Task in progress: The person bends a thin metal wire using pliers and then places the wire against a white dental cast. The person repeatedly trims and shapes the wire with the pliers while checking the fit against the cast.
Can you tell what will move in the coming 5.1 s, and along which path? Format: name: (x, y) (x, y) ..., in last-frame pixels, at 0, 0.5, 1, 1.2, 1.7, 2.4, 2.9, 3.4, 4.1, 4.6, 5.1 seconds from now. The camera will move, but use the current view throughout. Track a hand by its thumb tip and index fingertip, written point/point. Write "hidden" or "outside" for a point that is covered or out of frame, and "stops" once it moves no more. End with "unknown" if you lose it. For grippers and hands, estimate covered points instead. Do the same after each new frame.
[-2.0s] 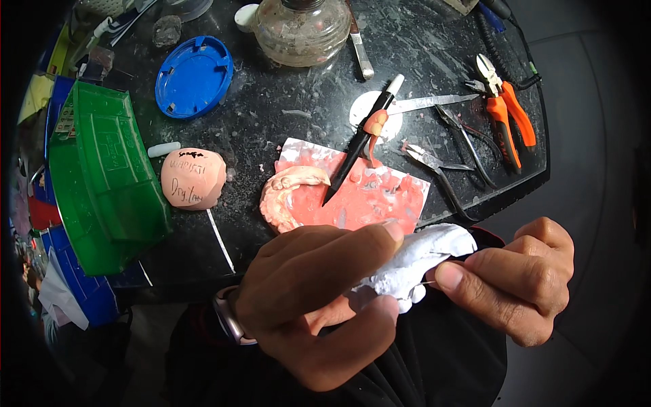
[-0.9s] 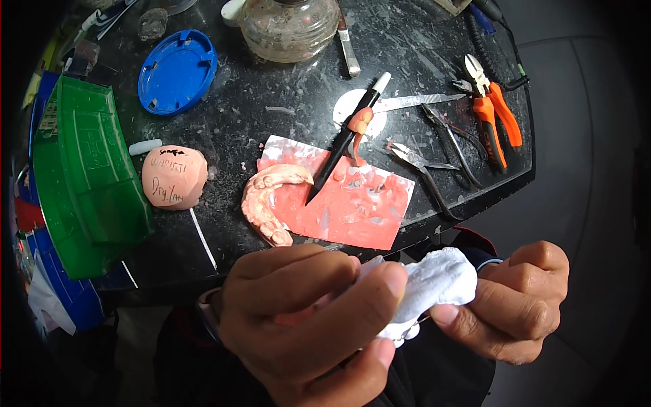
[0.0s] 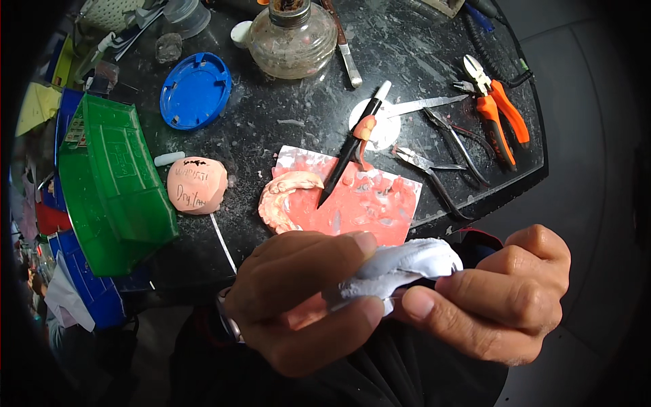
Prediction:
white dental cast: (400, 268) (391, 270) (390, 266) (395, 269) (383, 271) (385, 269) (385, 267) (386, 268) (354, 210) (359, 196) (359, 196)
thin bent metal wire: (397, 298) (404, 285) (407, 283) (411, 290) (412, 287) (413, 283) (411, 278) (412, 280) (411, 270) (426, 288) (358, 277)
left hand: (390, 284)/(374, 316) (395, 282)/(364, 304) (387, 281)/(369, 308) (379, 291)/(374, 316) (383, 291)/(357, 311) (386, 293)/(369, 311) (396, 281)/(361, 296) (387, 281)/(359, 309) (376, 267)/(368, 195) (396, 322)/(382, 321) (367, 303)/(367, 307)
right hand: (405, 293)/(415, 287) (399, 293)/(417, 286) (384, 291)/(414, 278) (388, 298)/(415, 297) (386, 298)/(381, 291) (399, 290)/(436, 289) (421, 284)/(433, 268) (419, 280)/(435, 273) (421, 265)/(439, 260) (444, 288)/(434, 294) (461, 165)/(479, 156)

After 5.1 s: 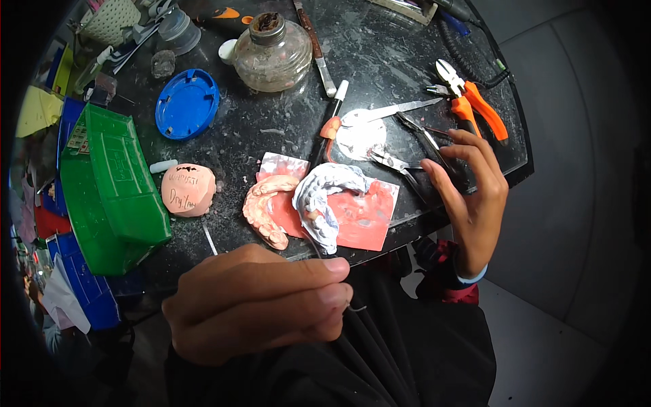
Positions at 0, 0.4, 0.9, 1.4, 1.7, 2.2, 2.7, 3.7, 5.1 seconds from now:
thin bent metal wire: (325, 265) (324, 272) (320, 274) (311, 275) (309, 276) (305, 269) (298, 253) (294, 242) (288, 251)
slim dark-handled steel pliers: (427, 142) (446, 129) (391, 264) (390, 269) (386, 268) (383, 267) (388, 266) (393, 254) (385, 253)
left hand: (338, 292)/(332, 291) (332, 290)/(341, 302) (331, 277)/(347, 308) (326, 276)/(354, 310) (319, 277)/(346, 311) (327, 284)/(349, 325) (320, 263)/(345, 293) (332, 251)/(350, 268) (314, 257)/(336, 267)
right hand: (435, 163)/(453, 153) (445, 139)/(454, 134) (372, 301)/(379, 257) (359, 305)/(376, 262) (358, 301)/(372, 264) (363, 296)/(370, 261) (392, 287)/(397, 249) (374, 273)/(399, 246) (361, 273)/(380, 244)

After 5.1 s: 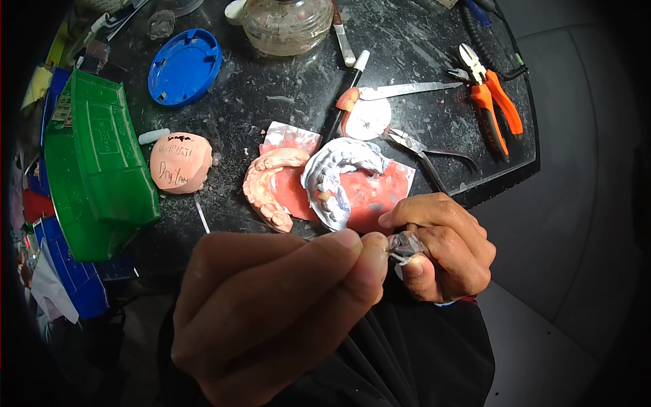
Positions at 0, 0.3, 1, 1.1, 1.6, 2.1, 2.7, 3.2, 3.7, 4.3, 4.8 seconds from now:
white dental cast: (335, 174) (335, 174) (335, 174) (335, 174) (335, 174) (340, 178) (389, 207) (379, 237) (380, 227) (376, 234) (373, 229)
thin bent metal wire: (305, 239) (311, 242) (362, 243) (364, 233) (407, 246) (414, 237) (420, 227) (417, 250) (412, 244) (407, 256) (407, 250)
slim dark-handled steel pliers: (409, 243) (407, 250) (462, 128) (451, 116) stops
left hand: (332, 246)/(370, 262) (337, 248)/(378, 267) (340, 250)/(356, 269) (340, 257)/(354, 277) (352, 293)/(352, 288) (336, 232)/(335, 147) (375, 255)/(375, 178) (373, 253)/(389, 191) (387, 264)/(381, 231) (383, 268)/(372, 251) (380, 270)/(374, 251)
right hand: (380, 264)/(399, 233) (379, 274)/(393, 240) (465, 144)/(469, 137) (458, 133)/(464, 123) (413, 236)/(417, 212) (391, 189)/(402, 168) (415, 232)/(432, 220) (421, 258)/(439, 244) (421, 249)/(430, 242) (415, 262)/(426, 259) (399, 282)/(432, 245)

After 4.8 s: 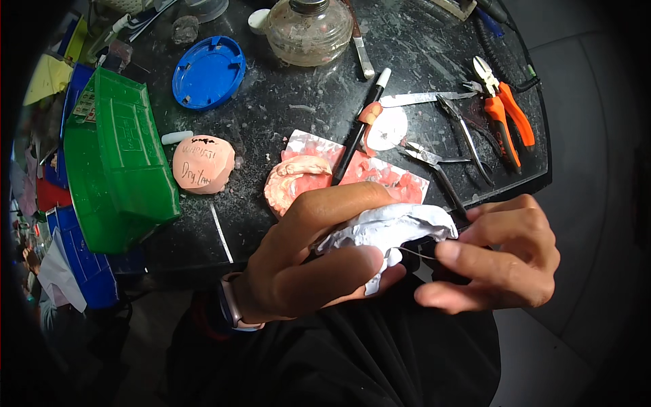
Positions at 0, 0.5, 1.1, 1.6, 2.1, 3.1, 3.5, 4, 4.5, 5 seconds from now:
white dental cast: (387, 230) (383, 224) (380, 225) (381, 229) (376, 226) (384, 247) (388, 253) (379, 249) stops
thin bent metal wire: (418, 254) (401, 245) hidden hidden hidden (418, 274) (414, 283) (414, 288) (412, 279) (416, 276)
left hand: (392, 274)/(387, 251) (400, 253)/(382, 252) (379, 252)/(393, 246) (399, 266)/(372, 244) (393, 259)/(371, 243) (380, 282)/(363, 278) (403, 291)/(365, 279) (398, 292)/(362, 279) (395, 273)/(358, 270) (403, 274)/(359, 264)
right hand: (409, 285)/(442, 249) (400, 253)/(429, 242) (364, 257)/(412, 228) (382, 260)/(392, 252) (371, 259)/(382, 250) (392, 294)/(439, 273) (400, 277)/(422, 282) (406, 278)/(422, 288) (410, 272)/(424, 278) (424, 272)/(436, 281)

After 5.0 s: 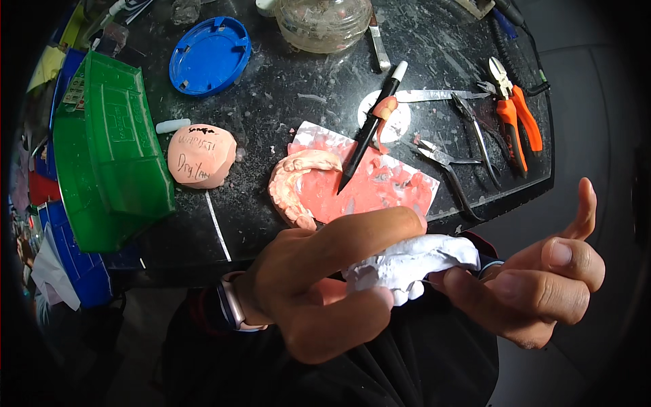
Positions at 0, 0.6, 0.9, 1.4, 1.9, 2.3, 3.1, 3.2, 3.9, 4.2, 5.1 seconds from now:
white dental cast: (409, 261) (407, 258) (408, 255) (410, 260) (406, 260) (374, 185) (380, 174) stops
thin bent metal wire: (427, 282) (427, 272) (426, 272) (415, 284) (414, 283) (427, 253) (429, 267) (417, 257) (472, 297) (474, 313) (471, 325)
slim dark-handled steel pliers: (477, 130) (477, 130) (477, 130) (477, 130) (477, 130) (477, 130) (477, 130) (477, 130) (495, 265) (478, 274) (476, 291)
left hand: (414, 279)/(380, 278) (404, 266)/(370, 264) (411, 283)/(395, 267) (395, 281)/(386, 274) (400, 286)/(378, 273) (376, 241)/(368, 162) (428, 281)/(432, 268) (424, 277)/(423, 259) (445, 321)/(430, 314) (449, 330)/(434, 322) (439, 341)/(419, 328)
right hand: (434, 277)/(448, 289) (427, 267)/(443, 283) (426, 263)/(445, 289) (411, 282)/(442, 289) (405, 290)/(437, 289) (427, 259)/(460, 273) (419, 286)/(449, 272) (456, 259)/(485, 226) (480, 284)/(476, 251) (459, 289)/(454, 257) (461, 302)/(442, 269)

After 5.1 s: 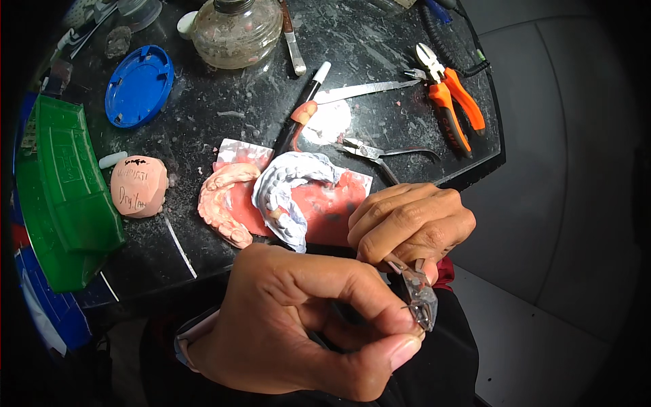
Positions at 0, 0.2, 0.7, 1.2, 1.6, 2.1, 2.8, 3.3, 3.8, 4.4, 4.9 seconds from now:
white dental cast: (285, 188) (285, 188) (285, 188) (285, 188) (285, 188) (285, 188) (285, 188) (285, 188) (298, 188) (329, 208) (333, 208)
thin bent metal wire: (417, 321) (418, 325) (402, 321) (405, 320) (402, 320) (401, 323) (361, 244) (383, 199) (342, 196) (355, 242) (358, 243)
slim dark-handled steel pliers: (415, 285) (416, 289) (398, 288) (401, 290) (397, 291) (398, 295) (410, 126) stops
left hand: (384, 340)/(360, 329) (387, 343)/(358, 334) (374, 345)/(350, 339) (374, 345)/(354, 338) (376, 344)/(353, 339) (378, 346)/(355, 342) (355, 262)/(336, 254) (315, 303)/(276, 236) (299, 249)/(289, 145) (325, 264)/(303, 243) (318, 253)/(325, 233)
right hand: (407, 297)/(383, 265) (407, 302)/(381, 267) (388, 300)/(368, 272) (394, 301)/(370, 274) (385, 298)/(364, 278) (395, 305)/(373, 280) (411, 247)/(445, 183) (371, 223)/(391, 208) (353, 219)/(367, 205) (362, 260)/(386, 251) (364, 259)/(394, 255)

